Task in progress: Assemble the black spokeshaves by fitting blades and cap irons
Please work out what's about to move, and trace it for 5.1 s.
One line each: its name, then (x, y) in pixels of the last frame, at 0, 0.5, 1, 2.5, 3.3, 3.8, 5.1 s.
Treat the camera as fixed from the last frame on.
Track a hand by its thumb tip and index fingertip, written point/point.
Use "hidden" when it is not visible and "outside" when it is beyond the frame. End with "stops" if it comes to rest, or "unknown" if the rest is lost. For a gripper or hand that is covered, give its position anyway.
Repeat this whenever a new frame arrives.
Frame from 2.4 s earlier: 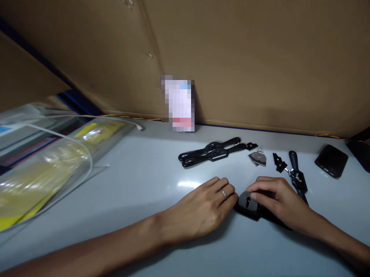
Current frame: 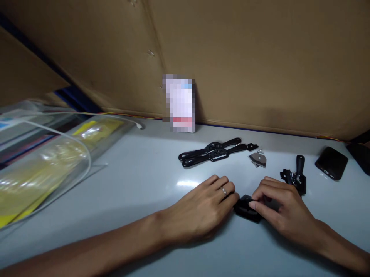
slotted steel blade: (258, 159) (258, 159) (257, 158) (255, 168) stops
right hand: (251, 199)/(258, 211) (254, 192)/(259, 203) (277, 167)/(258, 155) (259, 199)/(245, 203) (253, 201)/(238, 203) (254, 203)/(244, 207) (253, 196)/(262, 211)

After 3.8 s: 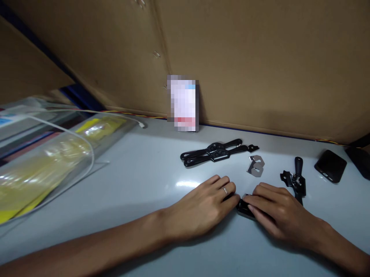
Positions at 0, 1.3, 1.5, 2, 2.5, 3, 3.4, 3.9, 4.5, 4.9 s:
right hand: (255, 203)/(244, 208) (254, 196)/(262, 212) (255, 191)/(269, 210) (250, 197)/(249, 205) (253, 202)/(259, 218) (251, 200)/(263, 219) (252, 199)/(259, 217) (255, 196)/(264, 215) (257, 195)/(268, 215) (254, 191)/(269, 211)

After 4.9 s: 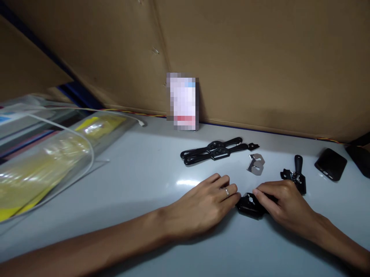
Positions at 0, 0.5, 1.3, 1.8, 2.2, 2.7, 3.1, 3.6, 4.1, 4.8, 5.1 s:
right hand: (254, 189)/(269, 209) (253, 191)/(252, 203) (253, 195)/(248, 200) (254, 214)/(241, 186) (256, 211)/(241, 189) (261, 189)/(252, 195) (263, 197)/(259, 205) (263, 199)/(264, 210) (263, 199)/(265, 210) (263, 198)/(260, 206) (262, 198)/(262, 209)

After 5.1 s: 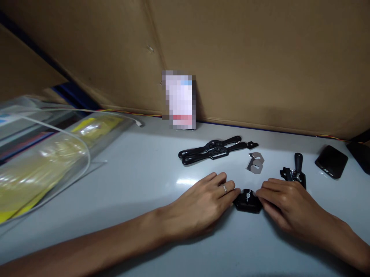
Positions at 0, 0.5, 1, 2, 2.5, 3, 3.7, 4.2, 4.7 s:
left hand: (228, 200)/(238, 194) (226, 199)/(236, 200) (226, 199)/(237, 199) (227, 199)/(235, 201) (227, 198)/(232, 203) (228, 198)/(236, 200) (233, 199)/(236, 202) (232, 197)/(236, 201) (231, 195)/(243, 186)
right hand: (262, 197)/(262, 208) (263, 197)/(262, 208) (265, 198)/(261, 207) (250, 197)/(251, 199) (251, 196)/(254, 203) (268, 175)/(269, 184) (266, 176)/(270, 187) (267, 201)/(265, 202) (273, 203)/(268, 208)

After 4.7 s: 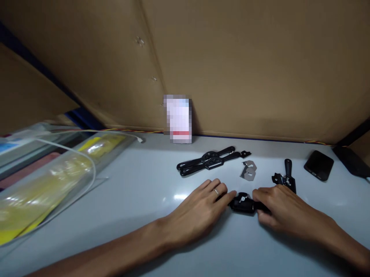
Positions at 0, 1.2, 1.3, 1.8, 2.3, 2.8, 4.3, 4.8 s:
black spokeshave body: (243, 205) (270, 154) stops
black spokeshave body: (214, 162) (221, 173) (223, 176) (231, 189) (240, 210) (240, 210) stops
slotted steel blade: (248, 174) (248, 174) (248, 174) (248, 174) (249, 172) (249, 176) (255, 179) (258, 176)
left hand: (225, 202)/(237, 193) (205, 184)/(219, 164) (206, 189)/(221, 166) (213, 199)/(228, 190) (222, 214)/(232, 210) (222, 210)/(229, 212) unknown
right hand: (265, 208)/(261, 212) (278, 159)/(278, 157) (272, 161)/(271, 160) (264, 173)/(259, 168) (254, 178)/(249, 167) (255, 180)/(251, 172) (257, 186)/(256, 175) (255, 184)/(256, 174)

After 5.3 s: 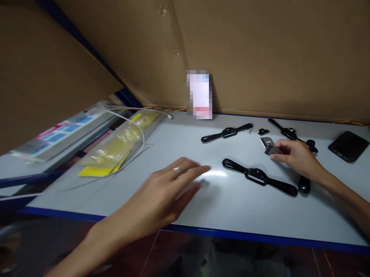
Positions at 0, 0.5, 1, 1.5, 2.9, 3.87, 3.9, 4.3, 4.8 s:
slotted steel blade: (273, 151) (257, 167) (254, 174) (254, 174) (250, 171) stops
black cap iron: (264, 132) (264, 132) (264, 132) (264, 132) (255, 171) (254, 178) stops
left hand: (205, 181)/(217, 168) (233, 165)/(240, 167) (230, 171)/(237, 172) (230, 171)/(238, 172) stops
right hand: (270, 155)/(275, 155) (259, 167)/(257, 168) (254, 169)/(253, 176) (255, 166)/(253, 173) (255, 168)/(261, 174) (310, 123)/(304, 127) (308, 124)/(302, 127) (306, 128)/(301, 131) (300, 145)/(299, 148)

